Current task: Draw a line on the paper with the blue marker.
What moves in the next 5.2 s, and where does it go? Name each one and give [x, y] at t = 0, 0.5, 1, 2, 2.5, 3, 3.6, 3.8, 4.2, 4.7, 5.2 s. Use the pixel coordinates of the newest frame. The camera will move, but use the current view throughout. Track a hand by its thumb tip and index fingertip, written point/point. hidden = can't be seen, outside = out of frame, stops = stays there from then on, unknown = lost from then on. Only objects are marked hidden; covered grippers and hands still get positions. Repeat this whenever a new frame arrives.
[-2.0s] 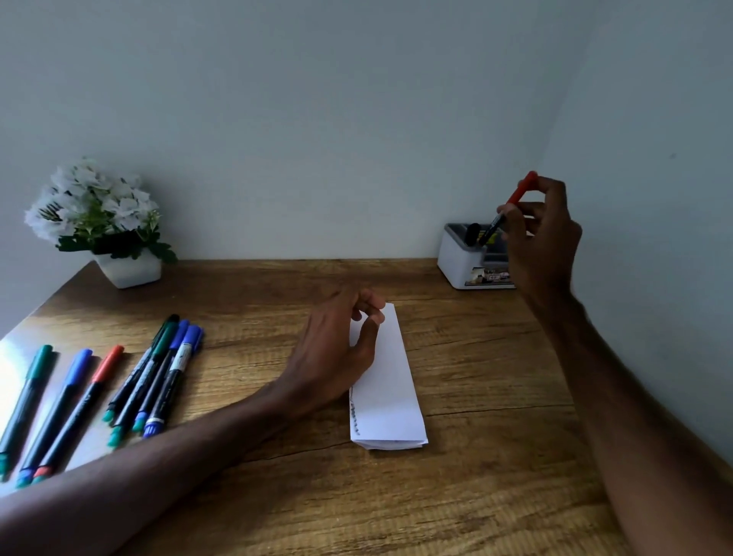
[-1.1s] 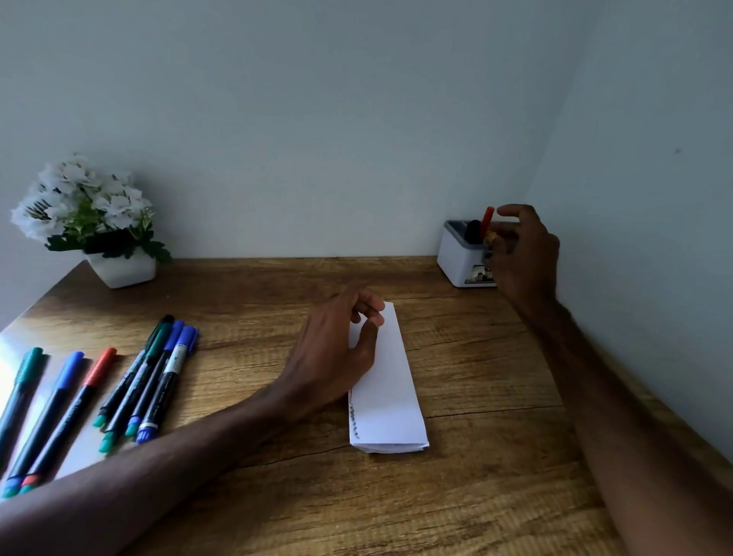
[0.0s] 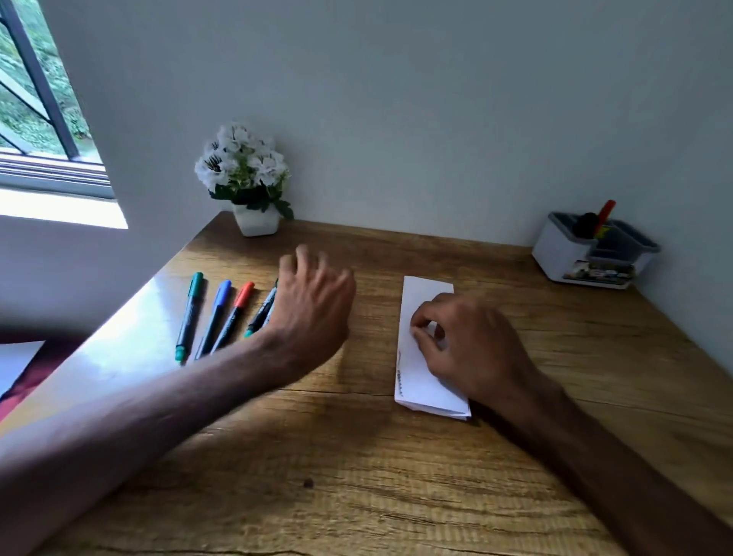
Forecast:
thick blue marker with white label: [321, 327] [348, 336] [409, 337] [455, 317] [461, 309] [484, 258] [494, 306] [476, 323] [468, 317] stops
short blue marker cap: [338, 295] [367, 304] [403, 281] [434, 306] [421, 304] [386, 292] [402, 301] [403, 310] stops
left hand: [341, 301]/[338, 278] [367, 307]/[374, 283] [402, 292]/[408, 274] [414, 303]/[419, 299] [409, 299]/[408, 295] [379, 277]/[394, 306] [392, 274]/[405, 309] [396, 283]/[401, 316] stops
right hand: [409, 333]/[408, 322] [418, 342]/[412, 329] [429, 291]/[419, 307] [420, 313]/[418, 299] [435, 306]/[437, 292] [468, 280]/[451, 266] [451, 301]/[444, 322] [438, 339]/[427, 335] [431, 339]/[428, 342] [428, 344]/[427, 345] [426, 344]/[424, 344]

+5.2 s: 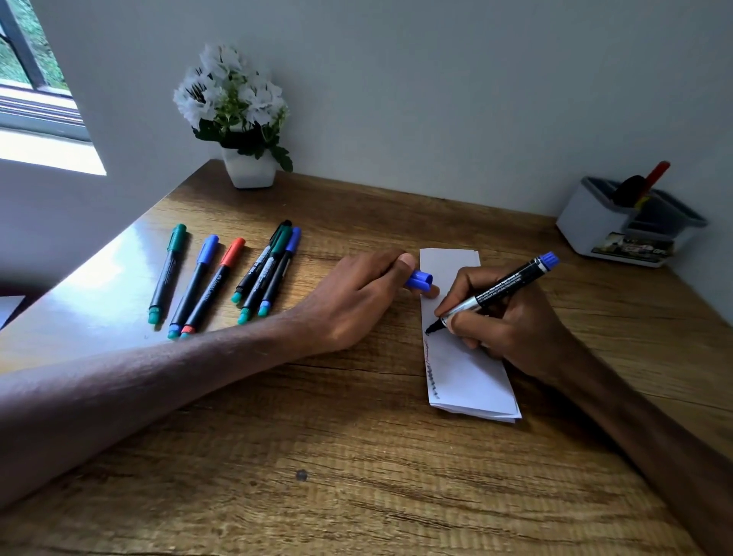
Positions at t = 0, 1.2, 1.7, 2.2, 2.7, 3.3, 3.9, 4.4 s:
thick blue marker with white label: [493, 292] [492, 282] [523, 264] [523, 260] [503, 260] [500, 274] [505, 247] [585, 239]
short blue marker cap: [419, 281] [418, 279] [411, 255] [422, 261] [432, 263] [429, 277] [447, 233] [586, 196]
left hand: [412, 250]/[411, 289] [411, 251]/[415, 287] [400, 228]/[415, 263] [409, 246]/[423, 254] [424, 247]/[438, 259] [425, 262]/[425, 290] [469, 239]/[466, 242] [453, 226]/[458, 223]
right hand: [445, 319]/[442, 318] [445, 300]/[442, 301] [469, 272]/[457, 262] [489, 257]/[469, 252] [478, 259]/[468, 258] [467, 276]/[465, 271] [530, 244]/[528, 225] [576, 222]/[583, 200]

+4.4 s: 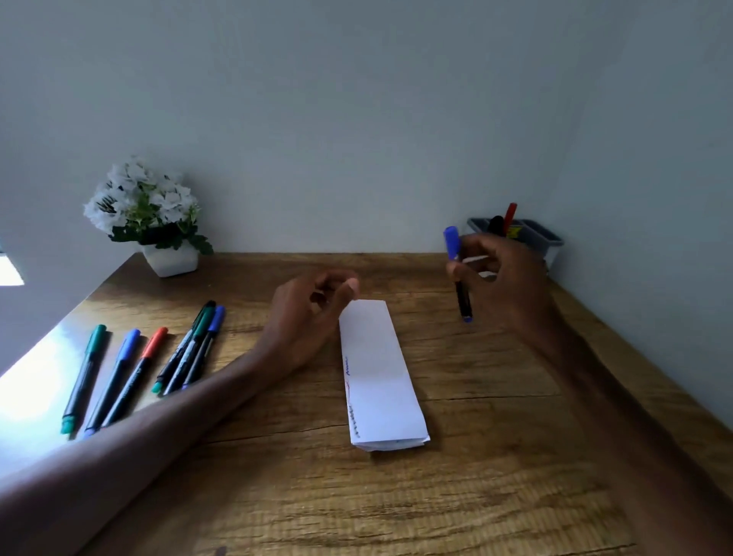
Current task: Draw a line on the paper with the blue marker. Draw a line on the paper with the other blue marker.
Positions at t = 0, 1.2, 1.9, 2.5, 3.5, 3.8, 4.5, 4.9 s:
thick blue marker with white label: [459, 275] [488, 221] stops
short blue marker cap: [452, 241] [488, 219] stops
slim blue marker: [204, 347] [204, 347] [204, 347] [204, 347] [303, 332] [308, 339] [323, 326] [384, 321]
long blue marker cap: [216, 319] [216, 319] [216, 319] [216, 319] [329, 318] [341, 324] [360, 287] [340, 302]
slim green marker: [189, 351] [189, 351] [189, 351] [189, 351] [277, 326] stops
green marker cap: [205, 322] [205, 322] [205, 322] [205, 322] [309, 316] stops
slim blue marker: [112, 382] [112, 382] [112, 382] [112, 382] [235, 305] [224, 338] stops
red-capped marker: [134, 377] [134, 377] [134, 377] [134, 377] [263, 310] hidden hidden hidden
black-capped marker: [183, 346] [183, 346] [183, 346] [183, 346] [279, 308] [271, 315] stops
folded white paper: [379, 374] [379, 374] [379, 374] [356, 381] [374, 383] stops
left hand: [351, 284]/[357, 279] [345, 287]/[353, 298] [327, 304]/[340, 299] [219, 347]/[192, 301] [294, 353]/[276, 331] [297, 358]/[279, 348] [318, 345]/[300, 336] [313, 347]/[311, 288]
right hand: [449, 263]/[451, 245] [478, 219]/[497, 188] [340, 353]/[336, 342] [337, 350]/[334, 321] [366, 341]/[356, 321] [363, 353]/[352, 342] [329, 355]/[317, 304] [349, 315]/[341, 324]

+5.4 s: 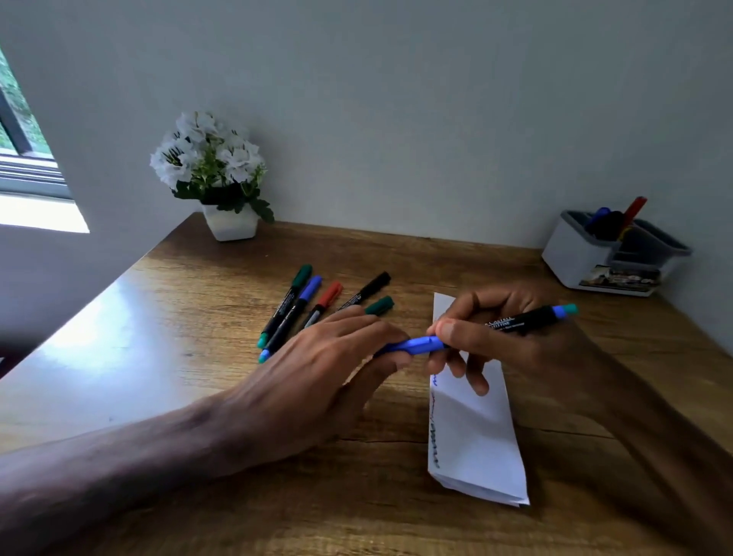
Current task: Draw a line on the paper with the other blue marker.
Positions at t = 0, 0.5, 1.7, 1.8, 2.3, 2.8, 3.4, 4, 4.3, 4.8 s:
slim blue marker: [479, 330] [490, 337] [456, 351] [454, 340] [525, 299] [508, 322] [510, 325] [502, 332] stops
long blue marker cap: [412, 346] [431, 352] [405, 342] [404, 337] [418, 368] [429, 406] [434, 424] [435, 431] stops
left hand: [404, 354]/[414, 344] [414, 356]/[405, 389] [393, 345]/[401, 329] [394, 341]/[395, 339] [410, 368]/[417, 355] [419, 401]/[434, 378] [423, 414]/[437, 387] [424, 423]/[442, 393] stops
right hand: [443, 331]/[435, 338] [461, 340]/[442, 342] [416, 354]/[395, 332] [410, 348]/[397, 317] [490, 293]/[467, 273] [469, 304]/[443, 319] [455, 348]/[457, 353] [444, 356]/[450, 361] [443, 354]/[448, 358] [445, 350]/[449, 353]

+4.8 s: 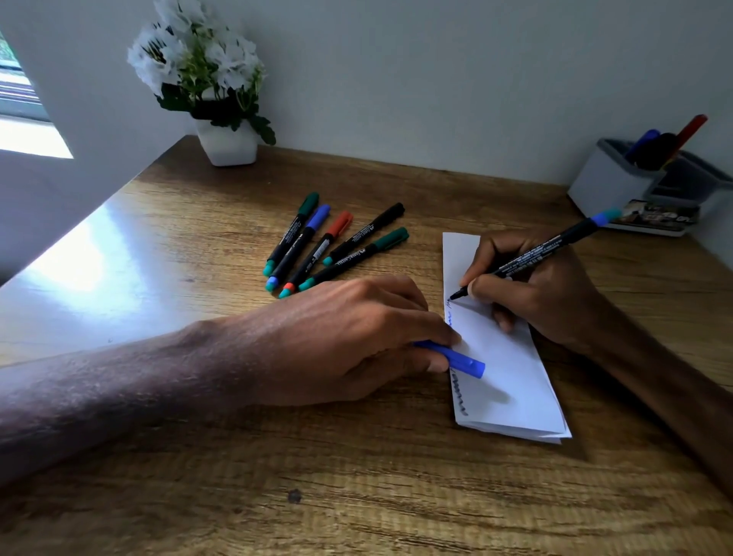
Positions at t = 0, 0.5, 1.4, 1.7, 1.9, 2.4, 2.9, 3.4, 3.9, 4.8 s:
slim blue marker: [536, 253] [533, 251] [542, 238] [560, 228] [567, 217] [572, 221] [521, 234] [509, 241] [493, 211] outside
long blue marker cap: [456, 359] [453, 358] [458, 351] [458, 306] [428, 257] [419, 244] [424, 249] [431, 257] [438, 213] outside
left hand: [446, 346]/[464, 321] [447, 344]/[465, 320] [450, 340]/[468, 313] [443, 303]/[450, 286] [417, 265]/[421, 279] [405, 257]/[417, 261] [412, 261]/[421, 259] [415, 265]/[419, 288] [424, 215]/[423, 230] [500, 248]/[515, 225]
right hand: [466, 281]/[470, 286] [464, 272]/[472, 280] [473, 260]/[472, 268] [481, 246]/[477, 249] [491, 233]/[485, 228] [513, 228]/[487, 231] [478, 246]/[470, 243] [462, 257]/[461, 252] [508, 220]/[506, 196] outside

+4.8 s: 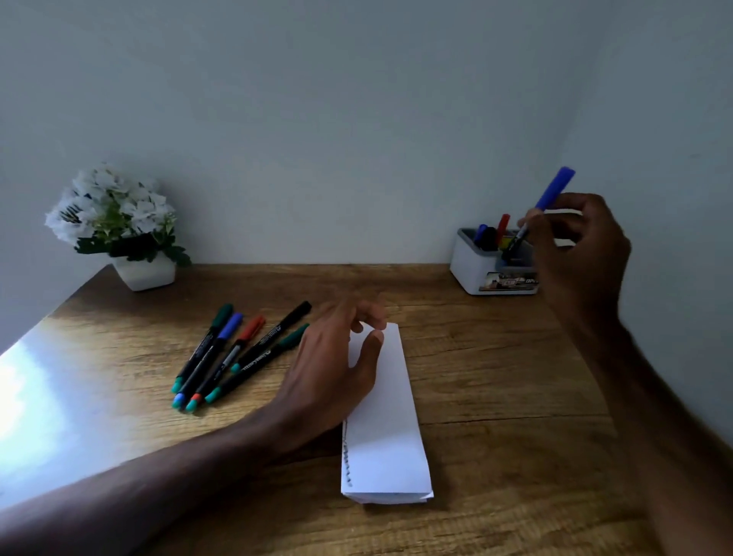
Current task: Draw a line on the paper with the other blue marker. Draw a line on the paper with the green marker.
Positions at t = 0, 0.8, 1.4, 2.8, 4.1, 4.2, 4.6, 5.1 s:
slim blue marker: [538, 212] [546, 202] [497, 216] [480, 233] stops
long blue marker cap: [555, 188] [574, 186] [502, 204] [482, 229] stops
slim green marker: [258, 363] [258, 363] [258, 363] [286, 340] [373, 349] [372, 346] [395, 314] [365, 333]
green marker cap: [293, 338] [293, 338] [293, 338] [304, 332] [363, 341] [367, 339] [347, 310] [354, 333]
left hand: [377, 336]/[383, 317] [381, 340]/[388, 325] [381, 339]/[385, 322] [312, 327]/[296, 318] [363, 342]/[370, 339] [359, 343]/[368, 334] [341, 321]/[338, 325] [352, 341]/[353, 332]
right hand: [536, 206]/[552, 200] [577, 186]/[580, 180] [504, 206]/[508, 197] [376, 346]/[356, 361] [371, 350]/[359, 342] [373, 345]/[359, 335] [426, 283]/[416, 299] [391, 310]/[376, 331]

